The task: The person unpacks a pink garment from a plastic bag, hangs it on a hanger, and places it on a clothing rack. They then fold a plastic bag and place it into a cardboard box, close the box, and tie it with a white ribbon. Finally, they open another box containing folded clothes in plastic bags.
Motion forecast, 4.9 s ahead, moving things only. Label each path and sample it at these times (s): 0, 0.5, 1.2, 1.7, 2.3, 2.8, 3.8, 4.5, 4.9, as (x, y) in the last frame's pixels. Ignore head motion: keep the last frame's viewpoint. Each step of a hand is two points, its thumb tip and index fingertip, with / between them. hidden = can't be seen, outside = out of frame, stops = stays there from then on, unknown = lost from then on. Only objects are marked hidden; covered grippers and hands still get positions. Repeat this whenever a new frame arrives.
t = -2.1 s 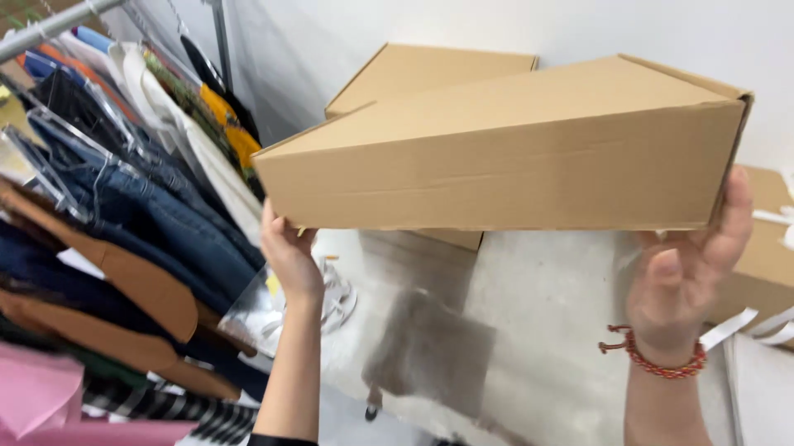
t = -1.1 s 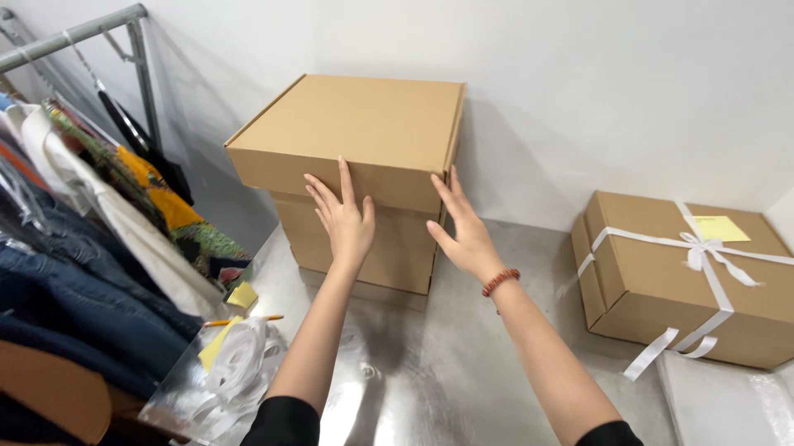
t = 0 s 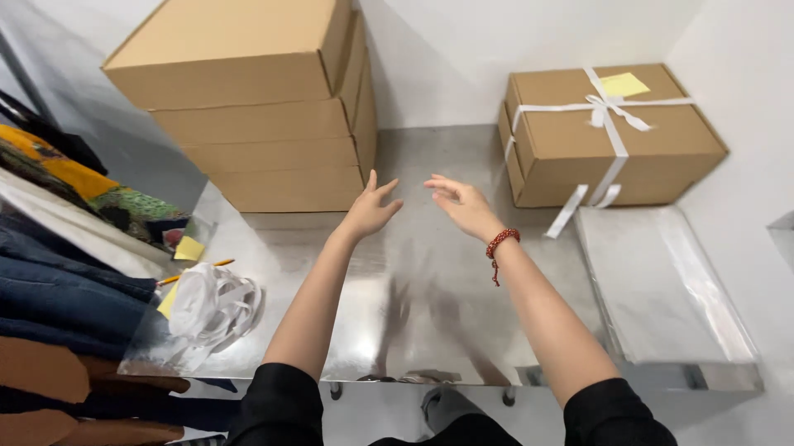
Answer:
cardboard box with hinged lid: (610, 126) (610, 126) (613, 130) (579, 170) (445, 291) (428, 291) (428, 282) stops
yellow sticky note: (623, 84) (623, 84) (623, 84) (593, 127) (442, 243) (434, 247) (375, 255) (193, 304) (150, 295)
white ribbon: (603, 105) (603, 105) (603, 105) (569, 152) (433, 277) (423, 279) stops
left hand: (401, 204)/(396, 183) (517, 206)/(516, 203) (494, 201)/(494, 201) (443, 217)/(441, 223) (372, 325)/(338, 318) (361, 327)/(321, 308) (354, 311)/(336, 295) (178, 331)/(174, 325) (121, 316)/(121, 309)
right hand: (436, 196)/(425, 183) (622, 191)/(620, 192) (657, 146)/(645, 190) (623, 200)/(619, 223) (493, 335)/(501, 341) (495, 313)/(495, 331) (384, 265)/(385, 262) (205, 318)/(192, 315) (186, 311)/(180, 303)

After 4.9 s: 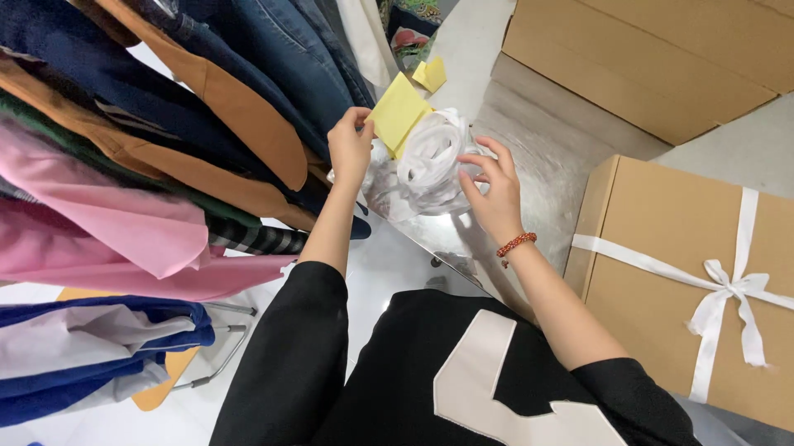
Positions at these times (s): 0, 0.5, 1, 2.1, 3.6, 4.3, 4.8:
yellow sticky note: (398, 111) (410, 124) (405, 135) stops
white ribbon: (732, 289) (732, 289) (729, 284) (752, 293) stops
left hand: (368, 122)/(370, 113) (398, 138)/(389, 116) (630, 259)/(633, 247) (710, 332)/(705, 312) (700, 342)/(705, 333) (697, 342)/(705, 335) (696, 339)/(711, 327)
right hand: (461, 172)/(460, 159) (489, 185)/(489, 171) (769, 303)/(793, 296) outside (777, 424)/outside outside (779, 348)/outside

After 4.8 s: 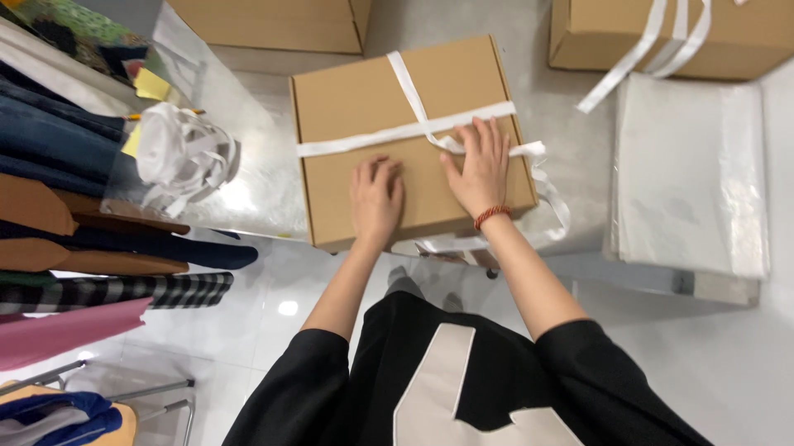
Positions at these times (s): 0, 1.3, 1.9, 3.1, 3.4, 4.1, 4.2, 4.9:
cardboard box with hinged lid: (412, 142) (432, 152) (429, 145) (453, 161) (457, 169) (480, 226) (480, 218) (517, 126)
white ribbon: (428, 129) (399, 123) (407, 126) (411, 156) (420, 164) (379, 181) (340, 156) (245, 270)
left hand: (398, 181)/(397, 166) (241, 47)/(250, 56) (321, 157)/(309, 157) (367, 243)/(332, 232) (363, 241)/(340, 201) (380, 161)/(378, 163) (334, 146)/(337, 151) (188, 224)/(198, 223)
right hand: (443, 155)/(455, 132) (438, 156)/(459, 128) (490, 136)/(487, 137) (463, 209)/(507, 218) (469, 243)/(512, 239) (529, 275)/(564, 245) (538, 277)/(572, 244) (537, 202)/(541, 191)

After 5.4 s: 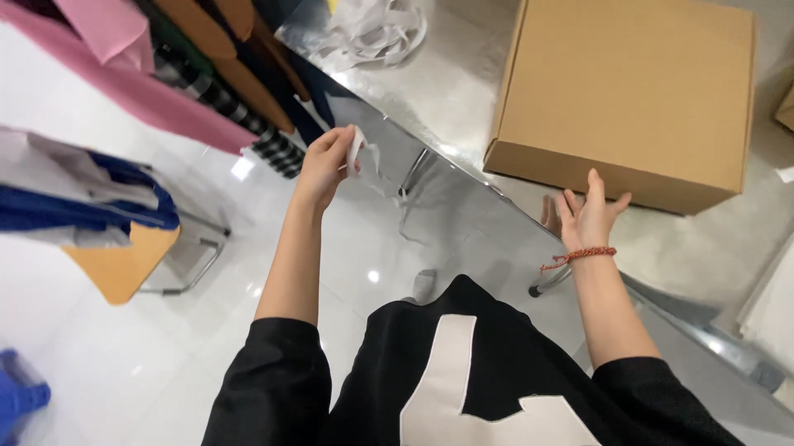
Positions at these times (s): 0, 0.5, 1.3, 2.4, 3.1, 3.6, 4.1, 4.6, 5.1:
cardboard box with hinged lid: (624, 102) (561, 124) stops
white ribbon: (363, 157) (363, 217) (217, 266) (151, 279) (186, 280) (224, 284) (240, 277) (238, 281) (252, 247)
left hand: (354, 129)/(361, 138) (359, 203)/(364, 188) (218, 260)/(221, 248) (179, 271)/(203, 278) (132, 255)/(145, 228) (199, 269)/(250, 244) (209, 265)/(237, 241) (173, 251)/(217, 221) (256, 256)/(301, 245)
right hand: (593, 167)/(629, 196) (411, 200)/(390, 218) (190, 251)/(172, 250) (123, 254)/(123, 253) (230, 285)/(243, 308) (177, 294)/(171, 292) (259, 236)/(258, 231) (249, 252)/(249, 299) (239, 199)/(227, 208)

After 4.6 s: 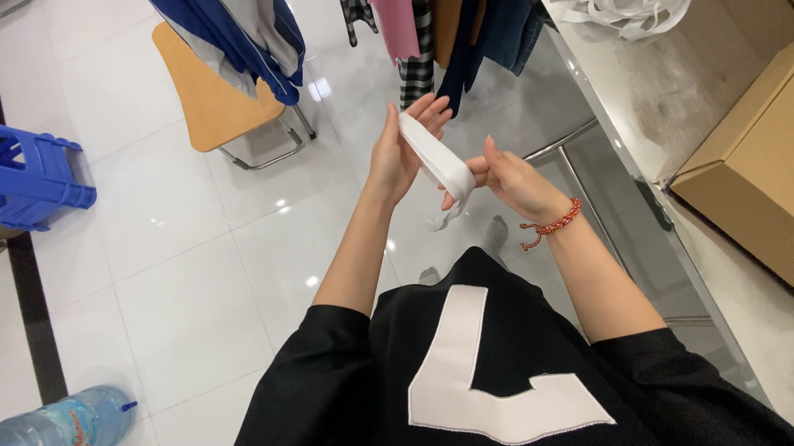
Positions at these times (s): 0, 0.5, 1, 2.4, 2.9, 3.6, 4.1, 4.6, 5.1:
cardboard box with hinged lid: (744, 173) (744, 173) (744, 173) (744, 173) (744, 173) (744, 173) (744, 173) outside outside
white ribbon: (439, 161) (484, 132) (452, 150) outside (642, 26) (671, 18) stops
left hand: (390, 101)/(434, 94) (477, 144)/(511, 159) (452, 108)/(463, 87) outside (628, 34)/(626, 42) (636, 161)/(639, 170) (692, 223)/(693, 232) (719, 212)/(692, 216) outside/(762, 198)
right hand: (486, 135)/(436, 184) (520, 73)/(469, 83) (478, 152)/(440, 188) outside outside (718, 147)/(712, 136) (768, 305)/(762, 292) outside outside

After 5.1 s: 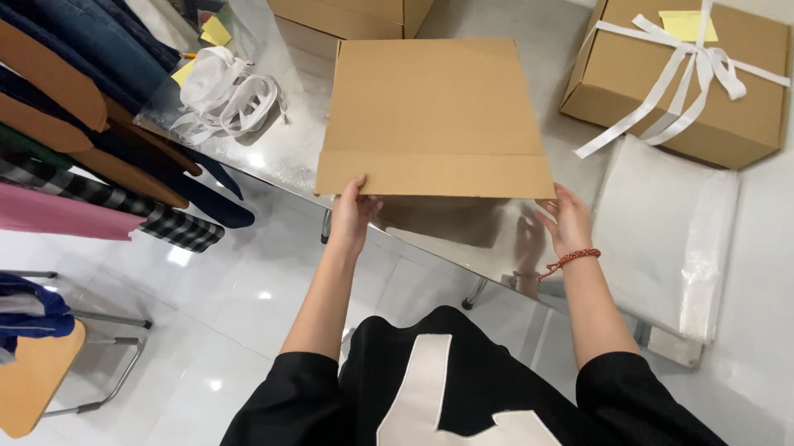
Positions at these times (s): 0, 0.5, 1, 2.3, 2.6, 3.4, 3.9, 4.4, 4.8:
cardboard box with hinged lid: (434, 130) (411, 144) (406, 93) (399, 141) stops
red garment in clear plastic bag: hidden (407, 135) (407, 135) (400, 144) (385, 131) (386, 161) (397, 204) (404, 211) (409, 217)
left hand: (365, 172)/(365, 180) (296, 85)/(304, 93) outside (338, 155)/(336, 132) (311, 120)/(302, 98) (306, 176)/(278, 166) (438, 290)/(445, 293) (485, 320)/(485, 339) (429, 312)/(430, 328)
right hand: (557, 188)/(551, 182) (499, 174)/(505, 155) (497, 177)/(504, 159) (453, 159)/(465, 160) (444, 133)/(464, 130) (491, 204)/(500, 186) (485, 297)/(485, 298) (486, 311)/(488, 334) (513, 301)/(510, 319)

